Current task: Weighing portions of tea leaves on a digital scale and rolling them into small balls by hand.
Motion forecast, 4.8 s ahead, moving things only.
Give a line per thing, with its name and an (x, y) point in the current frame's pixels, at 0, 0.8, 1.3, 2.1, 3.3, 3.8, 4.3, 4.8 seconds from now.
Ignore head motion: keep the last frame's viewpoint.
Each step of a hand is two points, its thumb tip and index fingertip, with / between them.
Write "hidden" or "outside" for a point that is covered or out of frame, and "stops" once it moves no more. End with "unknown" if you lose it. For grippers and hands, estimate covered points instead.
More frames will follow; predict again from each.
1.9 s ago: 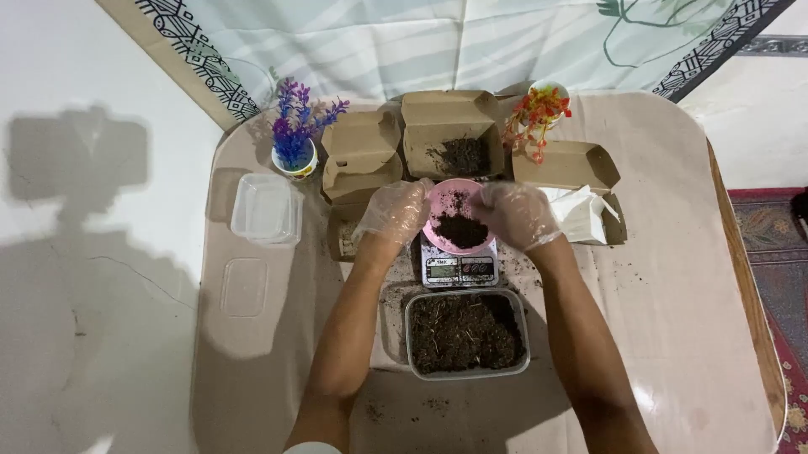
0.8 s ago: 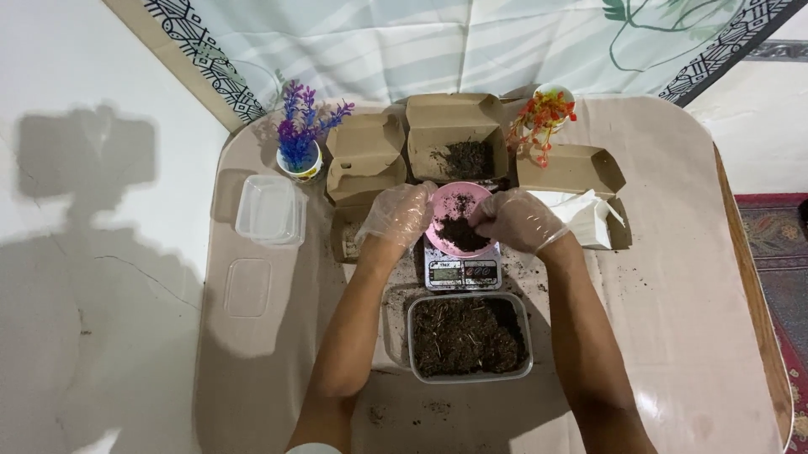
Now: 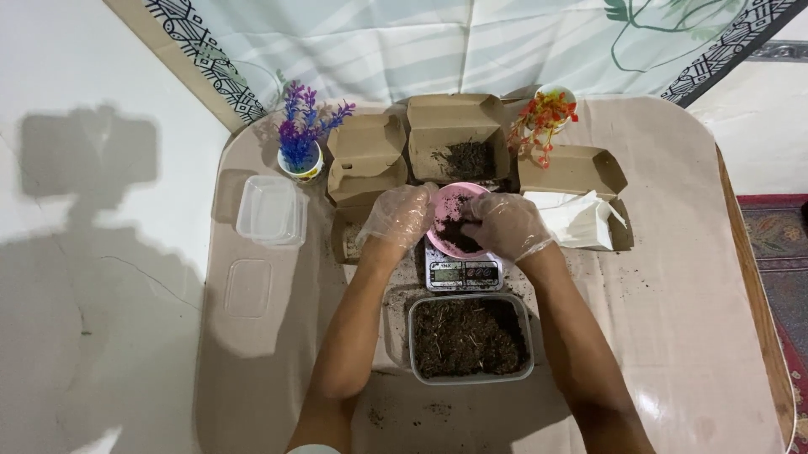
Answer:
right hand: (456, 230)/(473, 217) (473, 216)/(469, 204) (471, 224)/(473, 213) (463, 242)/(461, 231) (455, 231)/(456, 225) (458, 216)/(462, 206) (460, 200)/(463, 194) (468, 250)/(486, 238)

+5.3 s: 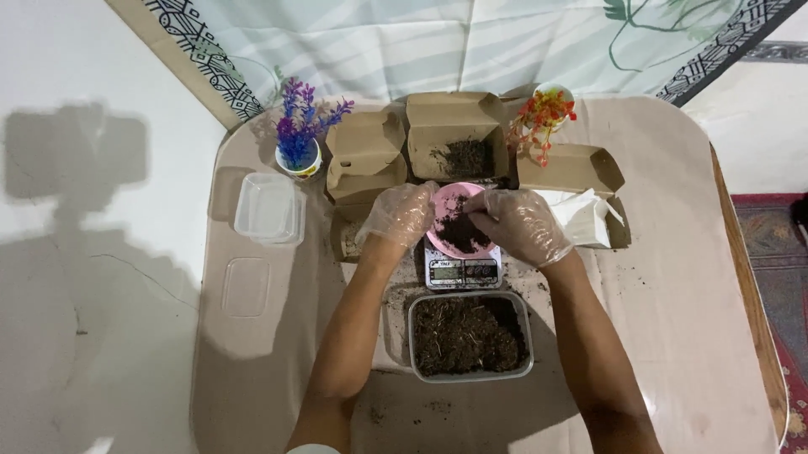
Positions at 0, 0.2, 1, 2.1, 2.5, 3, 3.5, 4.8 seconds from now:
right hand: (471, 217)/(465, 211) (469, 224)/(460, 208) (467, 211)/(465, 204) (434, 216)/(447, 206) (446, 200)/(453, 191) (442, 242)/(446, 225) (437, 239)/(435, 229) (435, 236)/(443, 226)

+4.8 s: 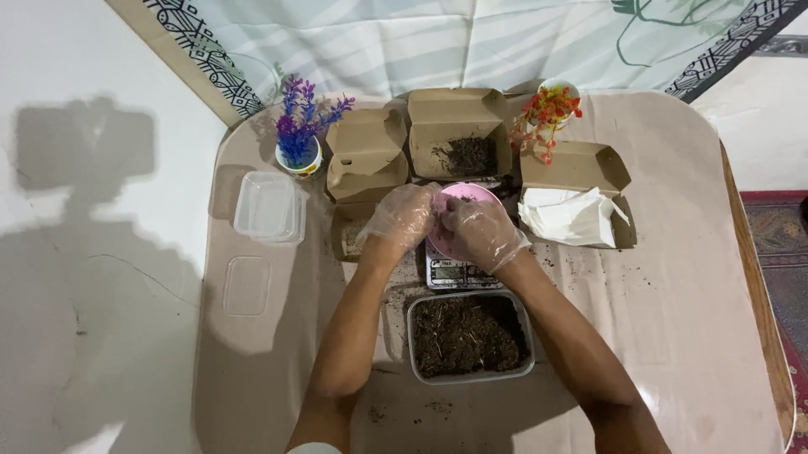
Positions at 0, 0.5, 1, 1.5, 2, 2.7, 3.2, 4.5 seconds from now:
small portion of dark tea leaves: hidden (462, 233) (467, 233) (467, 233) (475, 236) (480, 234) (470, 225) (472, 230)
left hand: (428, 217)/(436, 215) (439, 220)/(442, 222) (437, 202)/(435, 211) (443, 226)/(438, 224) (456, 232)/(446, 236) (462, 219)/(454, 230) (457, 239)/(452, 237) (463, 194)/(461, 175)
right hand: (437, 237)/(445, 226) (446, 203)/(459, 194) (447, 189)/(455, 185) (453, 237)/(469, 216) (467, 219)/(472, 212) (482, 211)/(479, 200) (475, 239)/(488, 232) (504, 329)/(469, 323)

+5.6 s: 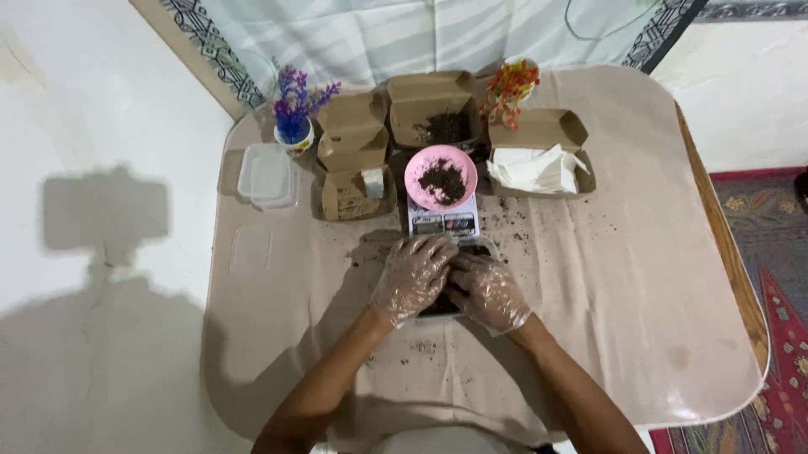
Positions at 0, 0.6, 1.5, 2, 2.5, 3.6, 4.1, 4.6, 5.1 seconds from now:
left hand: (447, 272)/(453, 254) (447, 273)/(453, 257) (434, 277)/(446, 263) (433, 275)/(442, 263) (432, 268)/(448, 257) (438, 271)/(446, 253) (442, 304)/(436, 283) (441, 297)/(440, 269) (428, 277)/(433, 272)
right hand: (445, 292)/(449, 284) (444, 292)/(447, 286) (448, 291)/(447, 284) (446, 286)/(444, 281) (447, 277)/(447, 271) (441, 277)/(452, 268) (458, 278)/(456, 274) (460, 293)/(456, 274) (449, 274)/(446, 266)

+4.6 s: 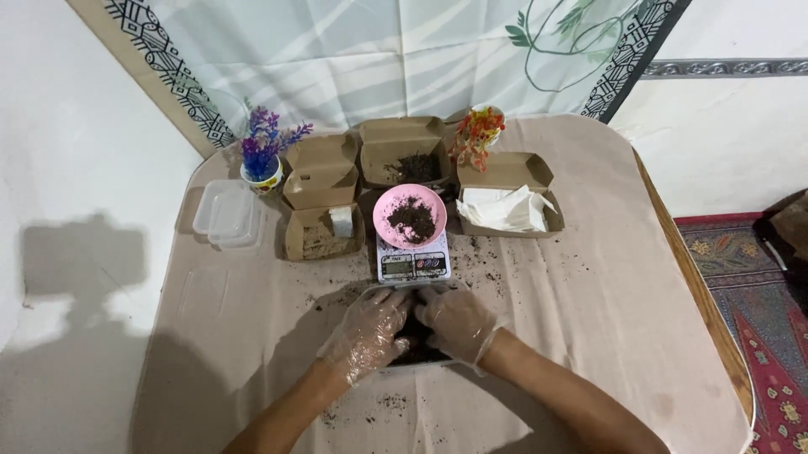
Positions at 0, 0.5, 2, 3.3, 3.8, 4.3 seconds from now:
left hand: (407, 342)/(407, 310) (395, 319)/(401, 314) (392, 308)/(393, 316) (388, 319)/(395, 306) (390, 324)/(393, 316) (396, 313)/(395, 298)
right hand: (429, 337)/(424, 315) (416, 315)/(412, 307) (426, 307)/(424, 308) (419, 316)/(416, 306) (432, 319)/(432, 314) (420, 300)/(429, 311)

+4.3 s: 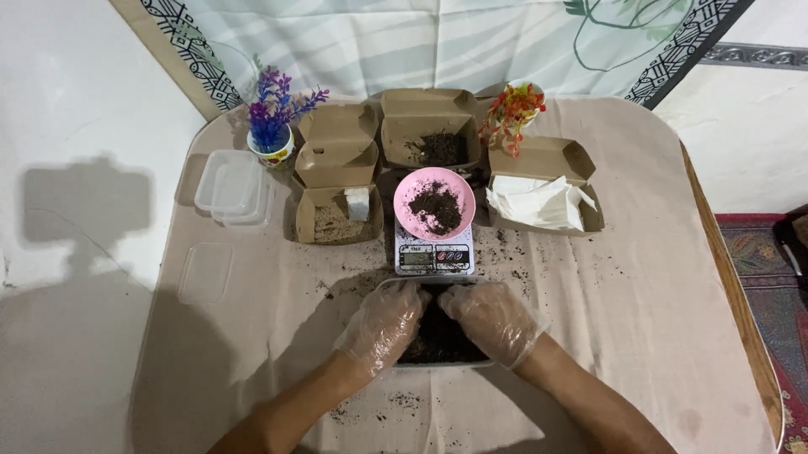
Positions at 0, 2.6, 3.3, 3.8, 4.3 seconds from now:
left hand: (417, 308)/(416, 292) (402, 321)/(419, 300) (404, 317)/(419, 303) (395, 300)/(408, 289) (404, 321)/(417, 300)
right hand: (447, 300)/(456, 312) (448, 194)/(458, 204) (444, 206)/(443, 201) (442, 202)/(450, 210) (444, 199)/(440, 196)

